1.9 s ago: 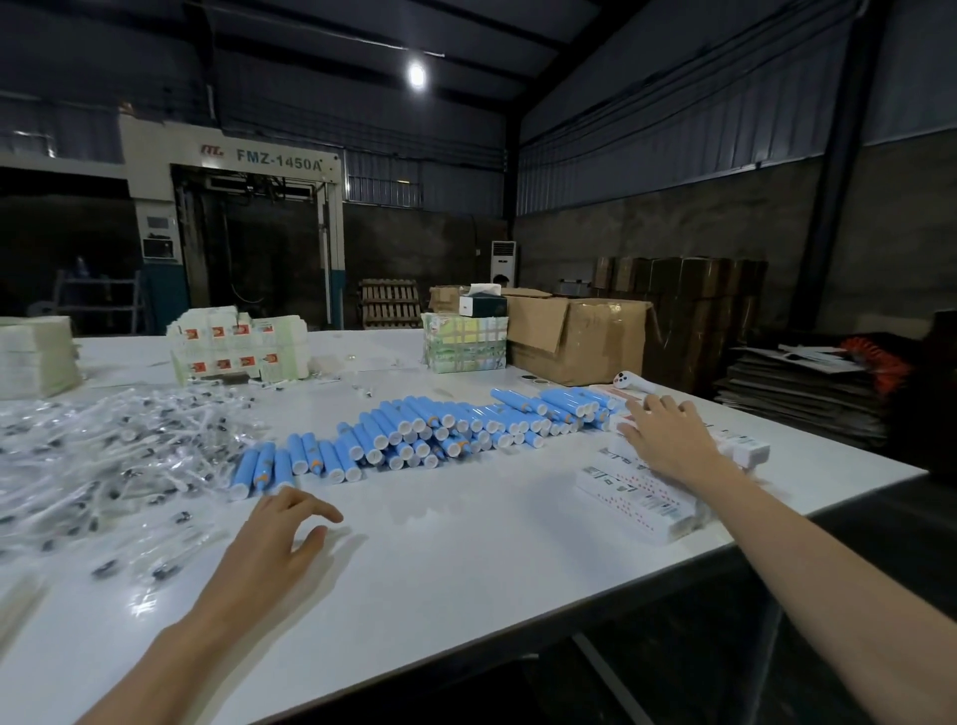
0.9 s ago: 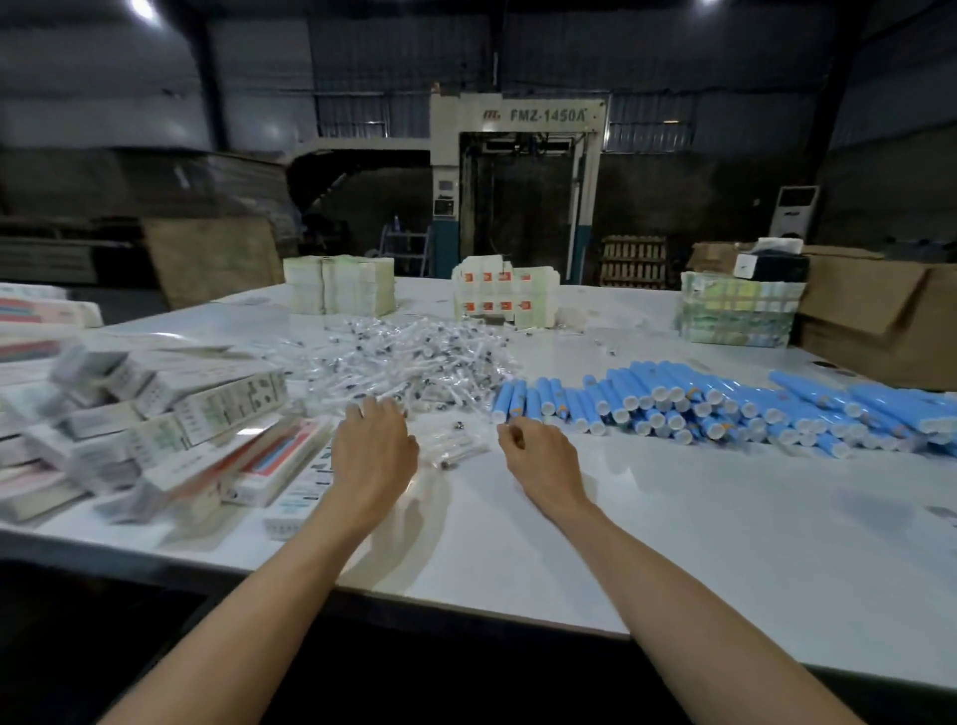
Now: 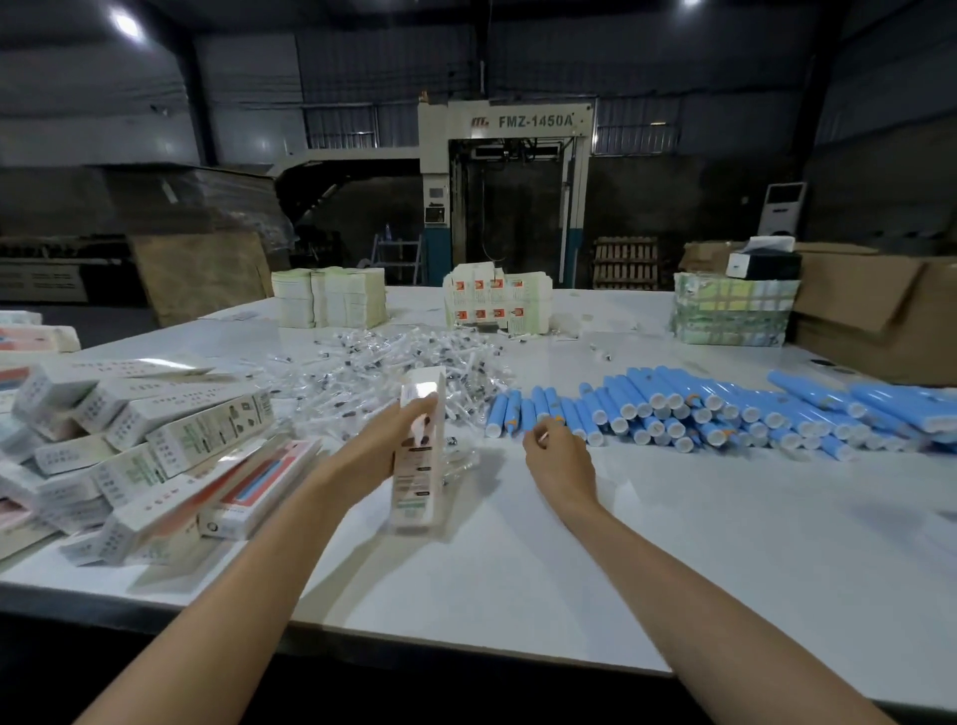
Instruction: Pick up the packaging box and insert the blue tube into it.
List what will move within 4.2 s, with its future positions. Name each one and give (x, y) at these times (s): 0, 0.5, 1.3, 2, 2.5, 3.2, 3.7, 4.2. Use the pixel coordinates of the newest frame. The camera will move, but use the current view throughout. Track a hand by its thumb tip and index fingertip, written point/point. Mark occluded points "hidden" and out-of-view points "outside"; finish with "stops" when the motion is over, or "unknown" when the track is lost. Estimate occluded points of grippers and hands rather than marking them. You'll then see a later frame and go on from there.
white and pink packaging box: (419, 453) (436, 432) (443, 447) (435, 441) (387, 433) (446, 444) stops
blue tube: hidden (532, 399) (504, 307) (458, 353) hidden hidden hidden hidden
brush head in clear wrapper: hidden hidden hidden hidden (447, 458) (527, 347) (469, 338) (468, 353)
left hand: (437, 397)/(439, 418) (444, 401)/(443, 393) (465, 407)/(455, 395) (452, 402)/(448, 386) (391, 390)/(392, 383) (462, 412)/(440, 370) (466, 409)/(438, 358) (467, 411)/(439, 361)
right hand: (532, 432)/(533, 448) (523, 427)/(529, 418) (492, 300)/(504, 302) (448, 365)/(455, 357) (465, 459)/(456, 448) (522, 350)/(546, 318) (468, 353)/(468, 319) (460, 366)/(464, 340)

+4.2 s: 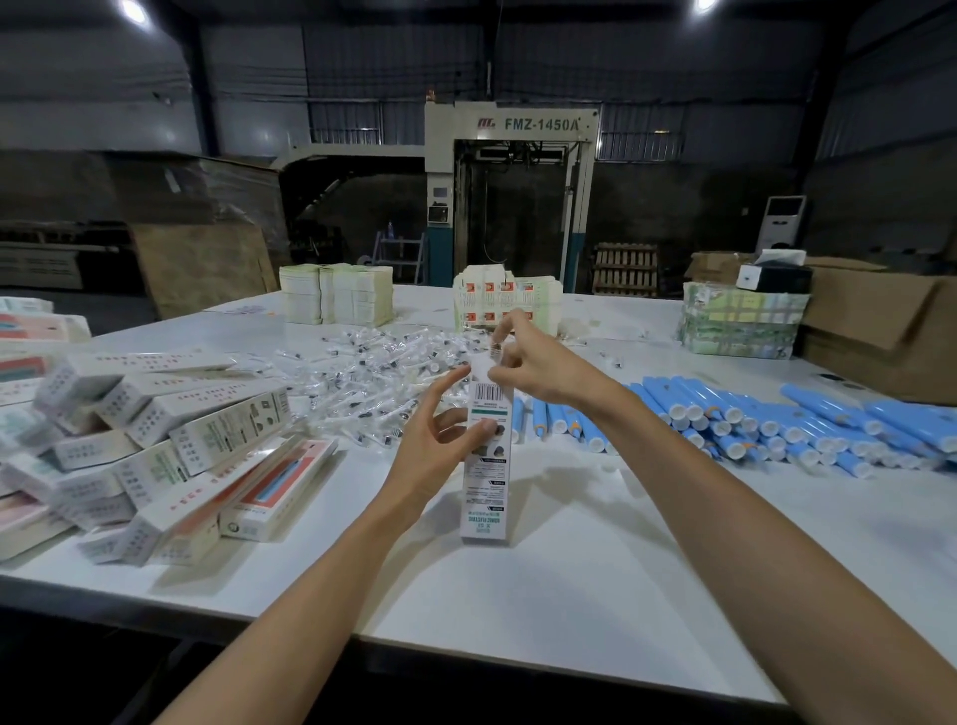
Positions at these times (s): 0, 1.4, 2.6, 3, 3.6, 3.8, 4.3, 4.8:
white and pink packaging box: (487, 456) (543, 457) (541, 479) (541, 477) (535, 463) (529, 465) (542, 464) (579, 467)
left hand: (496, 417)/(468, 366) (544, 418)/(525, 378) (551, 438)/(532, 393) (552, 440)/(532, 388) (539, 420)/(526, 381) (533, 421)/(521, 383) (530, 423)/(505, 399) (543, 438)/(526, 400)
right hand: (488, 372)/(492, 345) (557, 397)/(549, 394) (557, 384)/(557, 394) (556, 397)/(548, 396) (552, 398)/(541, 386) (548, 403)/(542, 390) (548, 403)/(544, 393) (562, 425)/(546, 437)

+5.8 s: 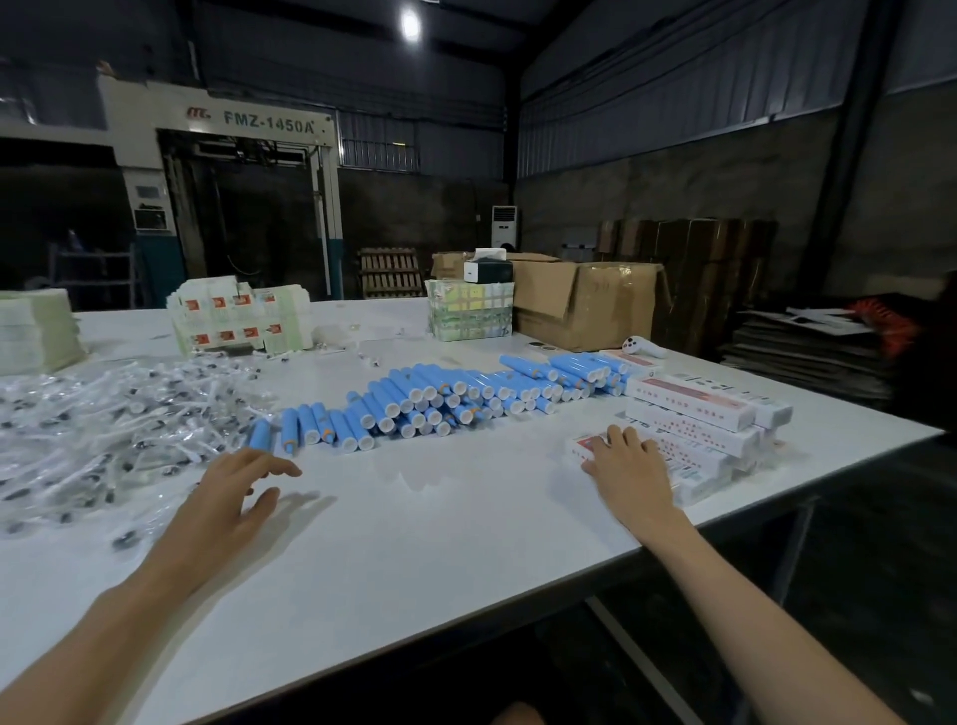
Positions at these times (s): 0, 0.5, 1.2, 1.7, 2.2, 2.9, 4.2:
white and pink packaging box: (658, 472) (568, 449) stops
white and pink packaging box: outside outside outside outside (12, 481) (18, 471) (35, 510)
blue tube: (260, 437) (260, 437) (260, 437) (260, 437) (260, 437) (256, 431) (224, 363)
left hand: (270, 497)/(295, 479) (273, 494)/(298, 484) outside outside (116, 440)/(71, 445) (123, 445)/(113, 442) (193, 445)/(179, 422)
right hand: (591, 459)/(600, 444) (556, 430)/(567, 423) (263, 458)/(276, 483) (270, 468)/(280, 492) (270, 463)/(281, 487) (272, 452)/(264, 451) (212, 356)/(242, 323)

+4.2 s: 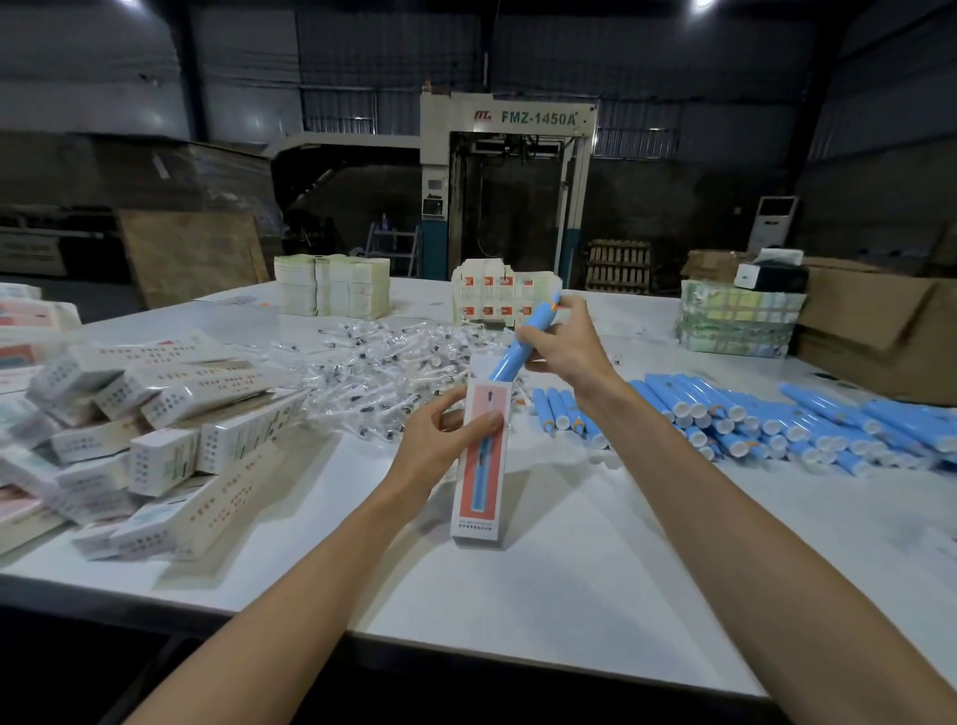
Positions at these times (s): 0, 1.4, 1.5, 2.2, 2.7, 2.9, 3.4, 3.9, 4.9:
white and pink packaging box: (481, 456) (476, 416) (491, 425) (509, 445) (504, 444) (509, 441) (573, 433) (545, 444) (555, 455)
brush head in clear wrapper: hidden (505, 412) (529, 384) (498, 344) hidden hidden hidden hidden hidden
left hand: (497, 410)/(484, 385) (445, 387)/(441, 377) (463, 394)/(459, 382) (499, 402)/(491, 378) (494, 397)/(487, 375) (498, 399)/(486, 370) (534, 386)/(530, 354) (531, 401)/(530, 376) (548, 413)/(529, 384)
right hand: (518, 333)/(543, 306) (514, 405)/(510, 409) (539, 373)/(542, 373) (503, 335)/(504, 321) (516, 362)/(506, 348) (516, 394)/(524, 369) (543, 388)/(536, 372) (563, 375)/(557, 373) (557, 380)/(550, 386)

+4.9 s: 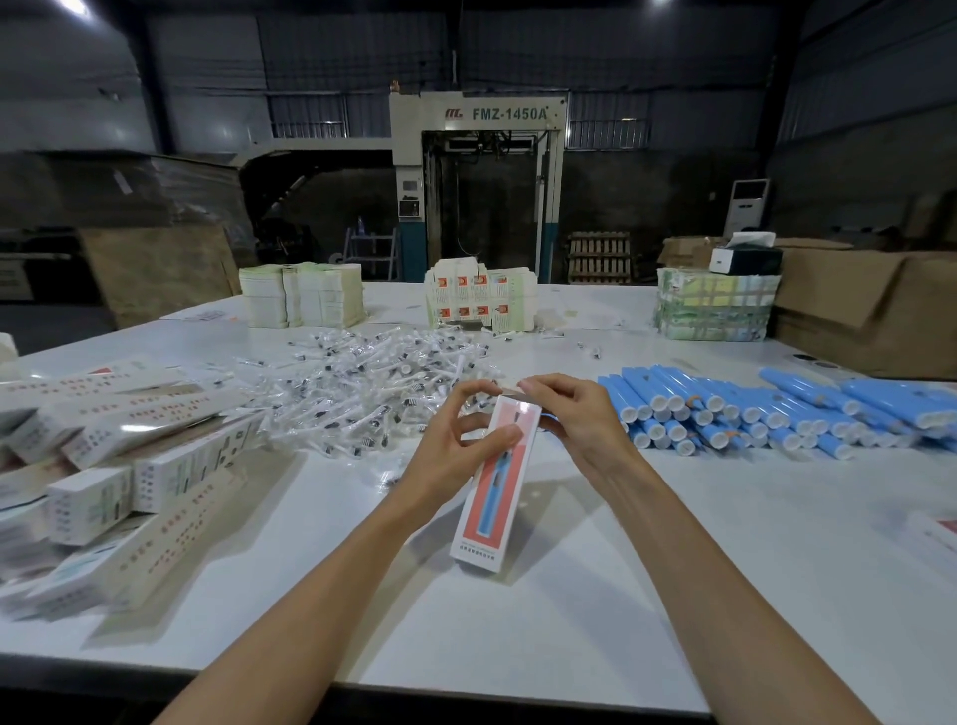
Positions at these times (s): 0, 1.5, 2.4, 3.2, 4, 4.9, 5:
white and pink packaging box: (496, 481) (484, 479) (482, 485) (644, 461) outside outside outside
left hand: (515, 420)/(494, 390) (503, 416)/(498, 382) (496, 413)/(486, 397) (517, 452)/(513, 440) (485, 473)/(523, 478) (484, 468)/(501, 469) (478, 467)/(493, 463)
right hand: (524, 384)/(518, 391) (523, 397)/(510, 396) (513, 404)/(502, 395) (591, 470)/(608, 422) outside (531, 426)/(546, 453) (504, 437)/(519, 462)

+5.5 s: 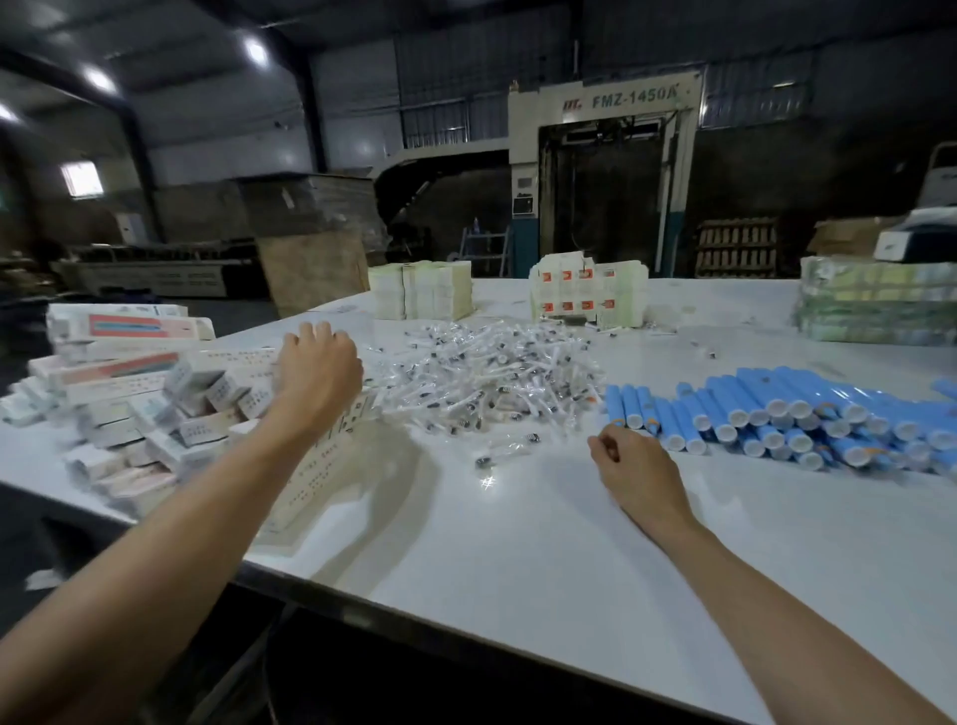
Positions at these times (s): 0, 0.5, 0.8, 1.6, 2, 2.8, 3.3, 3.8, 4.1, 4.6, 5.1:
white and pink packaging box: (263, 396) (307, 386) (469, 361) (543, 421) (530, 420) (544, 438) (546, 446) (485, 405) (423, 380) (468, 393) (575, 454)
blue tube: hidden hidden hidden (642, 396) (625, 393) (651, 317) (616, 328) hidden hidden hidden hidden
brush head in clear wrapper: hidden hidden hidden hidden hidden hidden hidden hidden (502, 451) (555, 425) (629, 323)
left hand: (345, 357)/(329, 351) (363, 373)/(335, 369) (458, 351)/(447, 362) (539, 404)/(561, 413) (539, 407)/(564, 416) (577, 422)/(583, 409) (579, 424)/(588, 410) (511, 389)/(530, 397) (447, 375)/(471, 372) (488, 381)/(506, 381) (590, 431)/(593, 420)
right hand: (598, 440)/(613, 466) (598, 441)/(609, 467) (597, 440)/(607, 465) (640, 413)/(643, 404) (616, 422)/(614, 422) (647, 316)/(686, 289) (606, 335)/(625, 284) (606, 359)/(596, 349) (512, 451)/(499, 449) (561, 428)/(560, 428) (635, 305)/(645, 283)

